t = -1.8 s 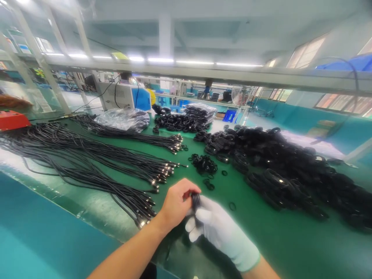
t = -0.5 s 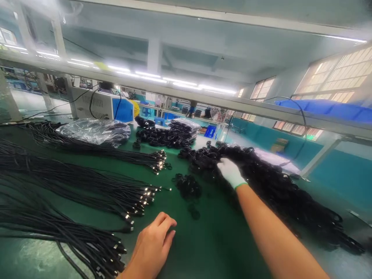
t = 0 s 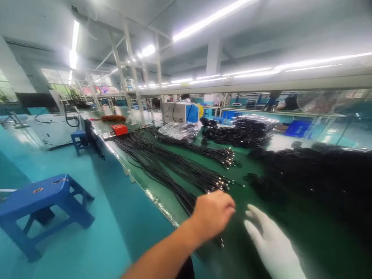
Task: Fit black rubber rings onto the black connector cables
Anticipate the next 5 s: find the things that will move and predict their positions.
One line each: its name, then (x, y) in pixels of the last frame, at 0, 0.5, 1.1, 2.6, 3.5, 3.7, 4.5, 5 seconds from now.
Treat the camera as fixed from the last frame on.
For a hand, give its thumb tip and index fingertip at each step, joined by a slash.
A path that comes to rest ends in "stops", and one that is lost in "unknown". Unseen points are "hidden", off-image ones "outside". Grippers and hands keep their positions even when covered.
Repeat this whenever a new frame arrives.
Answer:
black connector cable: hidden hidden hidden hidden (162, 192) (169, 180) (165, 130) (182, 151)
left hand: (230, 208)/(230, 206) (175, 191)/(179, 183) (163, 189)/(172, 181) (162, 190)/(166, 189) (162, 192)/(163, 192) (170, 175)/(174, 177) (162, 122)/(164, 126) (173, 146)/(176, 146)
right hand: (251, 219)/(251, 207) (246, 223)/(247, 212) (235, 223)/(233, 210) (197, 212)/(200, 214) (205, 213)/(207, 218) (203, 207)/(209, 186) (237, 197)/(230, 187) (218, 222)/(209, 214)

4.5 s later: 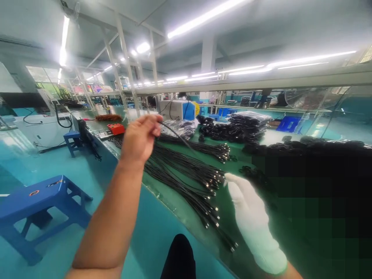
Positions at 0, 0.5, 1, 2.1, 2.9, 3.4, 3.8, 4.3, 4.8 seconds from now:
black connector cable: (167, 127) (182, 147) (180, 153) (277, 210) (265, 208) (292, 219) (298, 223) (297, 230) (293, 220)
left hand: (164, 121)/(166, 124) (174, 142)/(177, 143) (177, 148)/(180, 150) (275, 201)/(275, 208) (240, 220)/(238, 224) (277, 199)/(275, 204) (260, 194)/(257, 203) (290, 219)/(278, 212) (242, 199)/(243, 206)
right hand: (232, 184)/(226, 177) (216, 210)/(207, 203) (186, 213)/(182, 200) (274, 221)/(255, 224) (332, 187)/(317, 181) (306, 211)/(272, 204) (318, 208)/(297, 204) (303, 222)/(270, 217) (319, 206)/(290, 195)

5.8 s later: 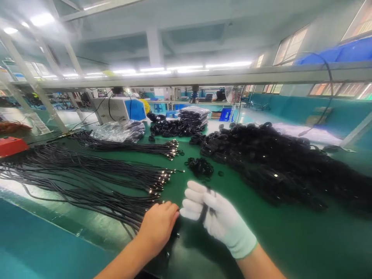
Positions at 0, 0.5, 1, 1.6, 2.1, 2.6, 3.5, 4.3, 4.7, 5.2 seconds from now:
black connector cable: (205, 211) (187, 248) (202, 211) (198, 209) (186, 233) (185, 242) (186, 227) (193, 237) (192, 241) (189, 237)
left hand: (177, 213)/(178, 220) (181, 225)/(180, 223) (174, 209)/(176, 214) (187, 219)/(182, 225) (184, 217)/(179, 216) (178, 217)/(180, 218) (182, 223)/(184, 219) (183, 226)/(195, 225) (189, 234)/(198, 231) (178, 227)/(193, 226)
right hand: (205, 195)/(194, 187) (184, 240)/(173, 238) (202, 193)/(193, 185) (190, 202)/(184, 194) (178, 229)/(169, 228) (183, 234)/(181, 233) (182, 248)/(175, 266) (190, 266)/outside (183, 264)/outside (182, 261)/(180, 211)

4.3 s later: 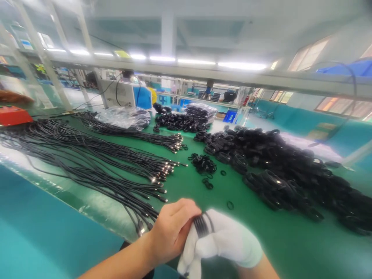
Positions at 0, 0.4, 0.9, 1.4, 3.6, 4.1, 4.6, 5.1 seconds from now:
black connector cable: (202, 226) (200, 230) (198, 226) (200, 213) (195, 188) (226, 193) (206, 198) (215, 199)
left hand: (190, 215)/(203, 215) (196, 223)/(205, 221) (186, 215)/(202, 216) (191, 200)/(195, 199) (179, 187)/(175, 195) (199, 217)/(203, 210) (209, 219)/(212, 194) (195, 197)/(198, 205)
right hand: (201, 252)/(188, 269) (195, 249)/(181, 272) (193, 246)/(188, 201) (198, 218)/(183, 210) (190, 192)/(183, 187) (212, 197)/(209, 187) (198, 210)/(207, 178) (211, 215)/(205, 192)

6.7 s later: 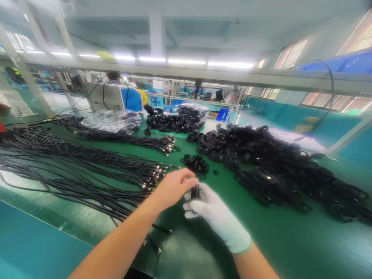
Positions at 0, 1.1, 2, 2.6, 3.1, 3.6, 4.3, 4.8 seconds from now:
black connector cable: (195, 192) (189, 199) (194, 203) (195, 190) hidden hidden hidden hidden
left hand: (195, 182)/(194, 183) (181, 196)/(192, 191) (185, 190)/(195, 178) (177, 176)/(180, 172) (179, 189)/(181, 190) (164, 192)/(163, 190) (64, 195)/(69, 193) (76, 231)/(71, 229)
right hand: (192, 204)/(190, 185) (187, 212)/(182, 198) (198, 195)/(185, 194) (193, 200)/(193, 186) (218, 152)/(223, 149) unknown

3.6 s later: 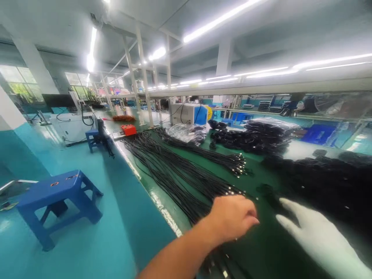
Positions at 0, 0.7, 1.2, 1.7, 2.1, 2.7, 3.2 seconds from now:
black connector cable: hidden hidden (174, 214) (243, 187) outside (325, 246) outside
left hand: (254, 220)/(249, 216) (168, 181)/(170, 182) (173, 212)/(170, 209) (237, 186)/(240, 188) (317, 276)/outside (251, 221)/(246, 225) outside

